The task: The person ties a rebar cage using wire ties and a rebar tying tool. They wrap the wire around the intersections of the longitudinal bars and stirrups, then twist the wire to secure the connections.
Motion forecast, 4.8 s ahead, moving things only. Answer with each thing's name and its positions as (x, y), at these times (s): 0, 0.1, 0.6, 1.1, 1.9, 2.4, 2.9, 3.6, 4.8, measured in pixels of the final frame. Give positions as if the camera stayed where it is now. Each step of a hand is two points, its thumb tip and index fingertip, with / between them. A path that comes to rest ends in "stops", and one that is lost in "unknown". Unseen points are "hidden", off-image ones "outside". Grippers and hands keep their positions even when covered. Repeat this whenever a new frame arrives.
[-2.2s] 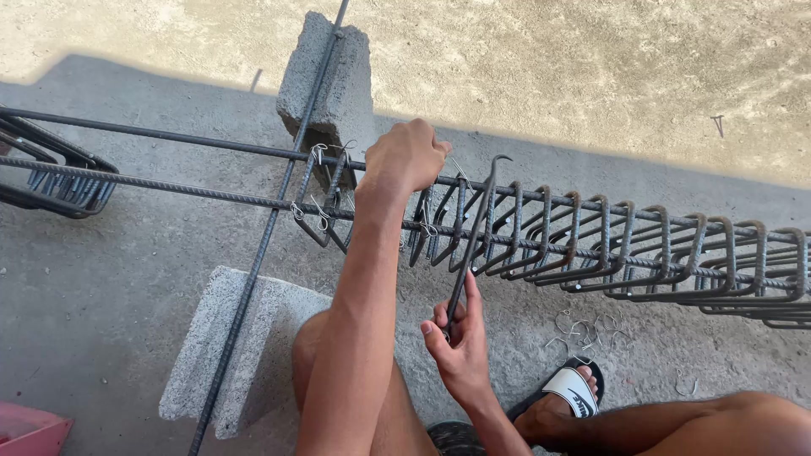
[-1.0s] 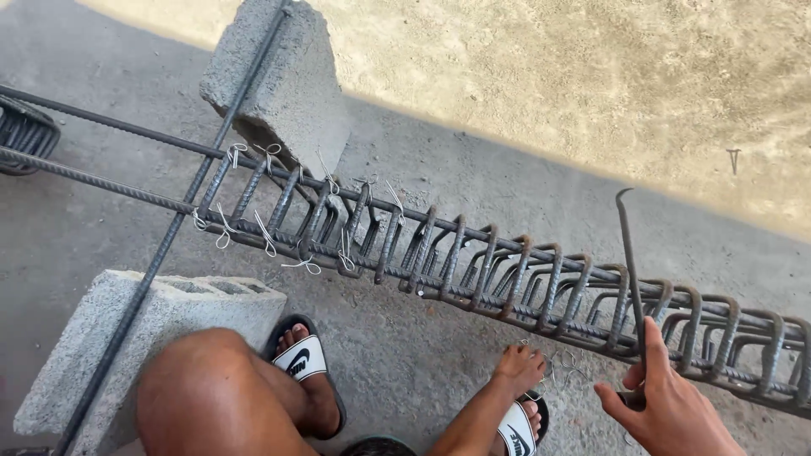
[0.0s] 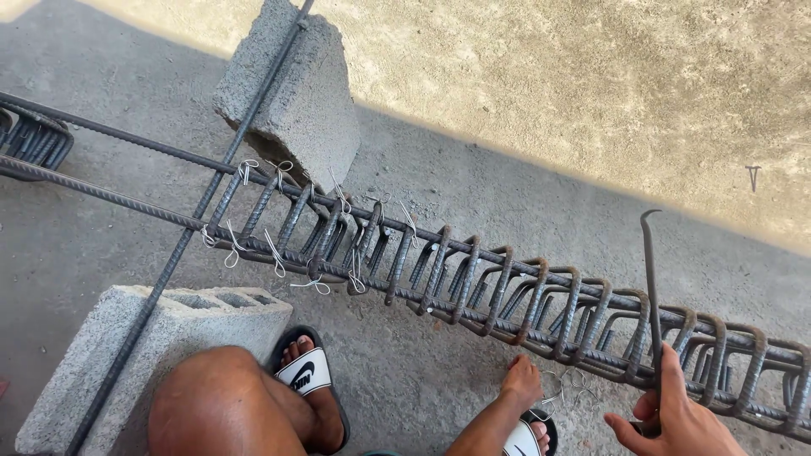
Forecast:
hooked metal rebar tying tool: (654, 314) (654, 316) (645, 314) (671, 312) (407, 297) (395, 297) (364, 296) (416, 287) (366, 301)
left hand: (525, 384)/(523, 382) (517, 389)/(518, 385) (531, 389)/(525, 392) outside (219, 85)/(245, 140) (260, 79)/(261, 132) (294, 83)/(287, 135) (306, 92)/(296, 140) (315, 100)/(303, 149)
right hand: (612, 419)/(667, 344) (612, 419)/(668, 344) (598, 416)/(664, 336) (607, 405)/(701, 327) (324, 375)/(389, 312) (314, 375)/(382, 310) (296, 396)/(355, 317) (348, 385)/(412, 307) (292, 403)/(358, 324)

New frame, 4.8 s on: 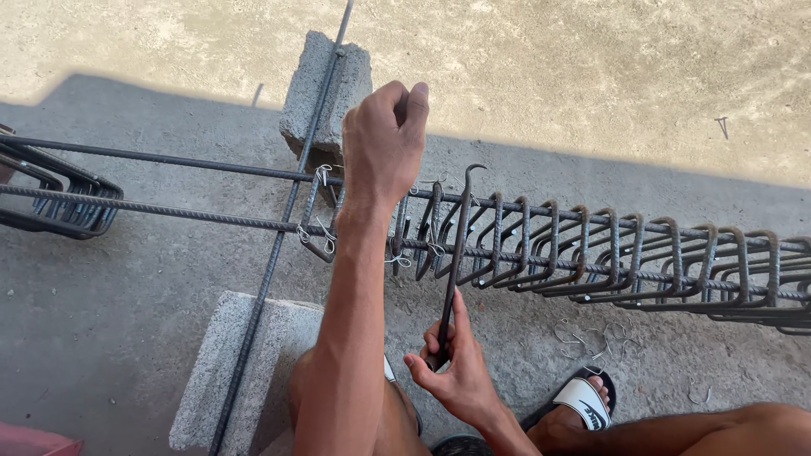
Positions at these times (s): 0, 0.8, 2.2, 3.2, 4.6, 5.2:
hooked metal rebar tying tool: (455, 263) (454, 261) (473, 261) (629, 233) (718, 224) (718, 224)
thin silver wire tie: hidden hidden hidden (446, 160) (587, 214) (599, 213)
left hand: (422, 90)/(412, 132) (420, 91)/(412, 130) (424, 92)/(416, 130) (463, 102)/(456, 141) (587, 211)/(585, 232) (611, 190)/(577, 233)
right hand: (412, 361)/(451, 285) (417, 354)/(454, 281) (428, 350)/(466, 282) (587, 307)/(641, 254) (601, 212)/(584, 244) (607, 215)/(577, 243)

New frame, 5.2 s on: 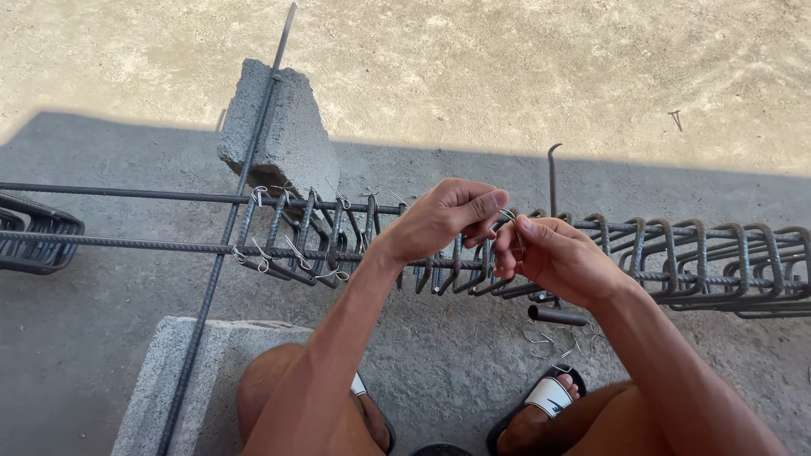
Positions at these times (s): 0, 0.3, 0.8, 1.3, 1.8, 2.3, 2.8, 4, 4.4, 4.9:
thin silver wire tie: (509, 215) (511, 226) (511, 236) (507, 240) (510, 254) (512, 232) (518, 254) (518, 246) (516, 239) (516, 240)
left hand: (508, 194)/(484, 237) (508, 204)/(485, 242) (512, 213)/(484, 250) (513, 226)/(489, 263) (507, 247)/(475, 270) (506, 228)/(485, 268) (515, 255)/(476, 279) (509, 249)/(481, 273) (511, 229)/(480, 263) (515, 233)/(475, 272)
right hand: (525, 216)/(500, 245) (522, 223)/(497, 263) (522, 234)/(522, 275) (524, 235)/(514, 268) (510, 255)/(518, 292) (524, 230)/(515, 264) (523, 255)/(536, 289) (524, 246)/(536, 280) (525, 236)/(547, 277) (527, 237)/(534, 266)

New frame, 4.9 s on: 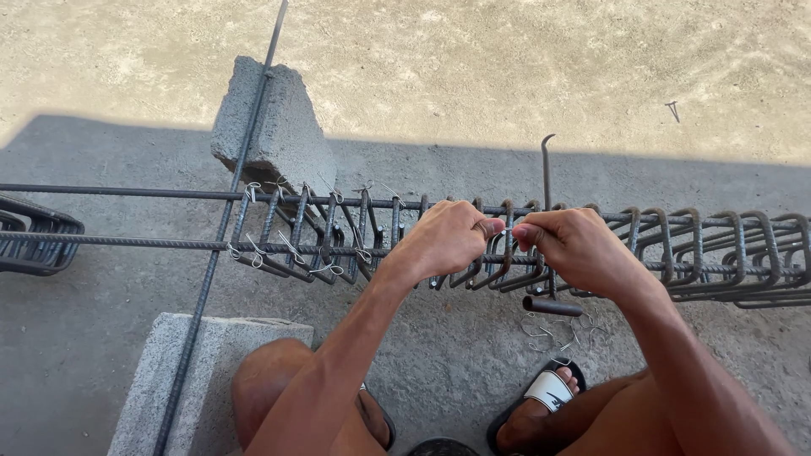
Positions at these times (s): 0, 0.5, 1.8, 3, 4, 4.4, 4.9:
thin silver wire tie: (508, 231) (498, 217) (499, 233) (507, 216) (505, 222) (508, 222) (498, 228)
left hand: (507, 223)/(468, 262) (497, 192)/(473, 235) (513, 199)/(476, 250) (494, 194)/(477, 240) (502, 196)/(482, 234) (507, 189)/(470, 236) (503, 191)/(467, 245)
right hand: (520, 227)/(528, 256) (507, 232)/(518, 244) (511, 235)/(532, 277) (522, 223)/(536, 234) (524, 226)/(538, 252) (523, 220)/(536, 252) (516, 229)/(522, 249)

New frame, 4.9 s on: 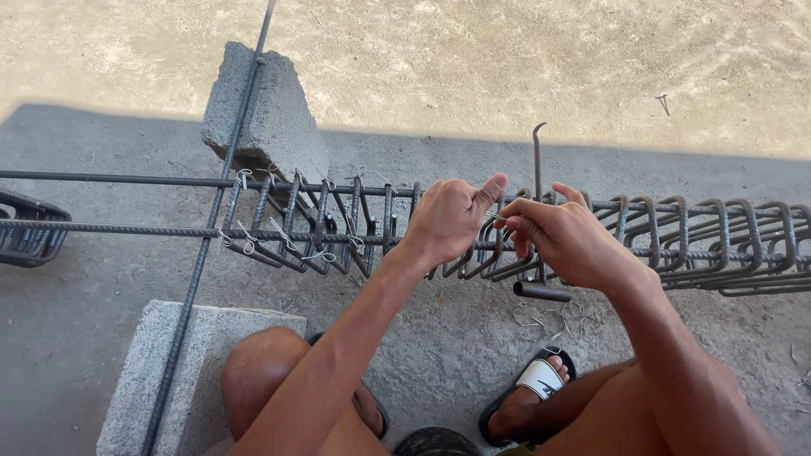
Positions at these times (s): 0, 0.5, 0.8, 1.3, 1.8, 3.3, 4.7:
thin silver wire tie: (495, 217) (498, 229) (493, 225) (493, 214) (493, 203) (439, 278) (410, 259)
left hand: (502, 179)/(465, 233) (508, 180)/(474, 245) (509, 175)/(475, 241) (515, 185)/(496, 242) (487, 156)/(462, 215) (401, 178)/(385, 196) (386, 206)/(392, 214)
right hand: (514, 217)/(520, 237) (512, 244)/(497, 270) (504, 235)/(493, 262) (495, 216)/(502, 254) (522, 209)/(517, 227) (465, 308)/(453, 316) (414, 273)/(403, 276)

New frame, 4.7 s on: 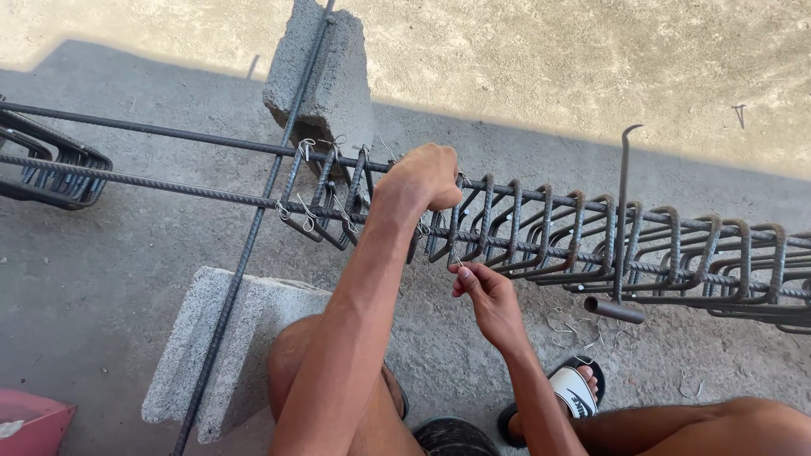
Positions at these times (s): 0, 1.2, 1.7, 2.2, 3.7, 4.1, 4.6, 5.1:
left hand: (435, 195)/(439, 204) (445, 209)/(456, 205) (457, 218)/(463, 213) (464, 223)/(466, 216) (475, 238)/(454, 216) (463, 223)/(450, 214) (443, 217)/(442, 221) (451, 215)/(448, 215)
right hand: (461, 268)/(447, 269) (466, 266)/(454, 272) (471, 261)/(455, 282) (480, 251)/(474, 262) (496, 218)/(479, 245) (607, 232)/(578, 237) (613, 269)/(622, 257) (599, 269)/(633, 243)

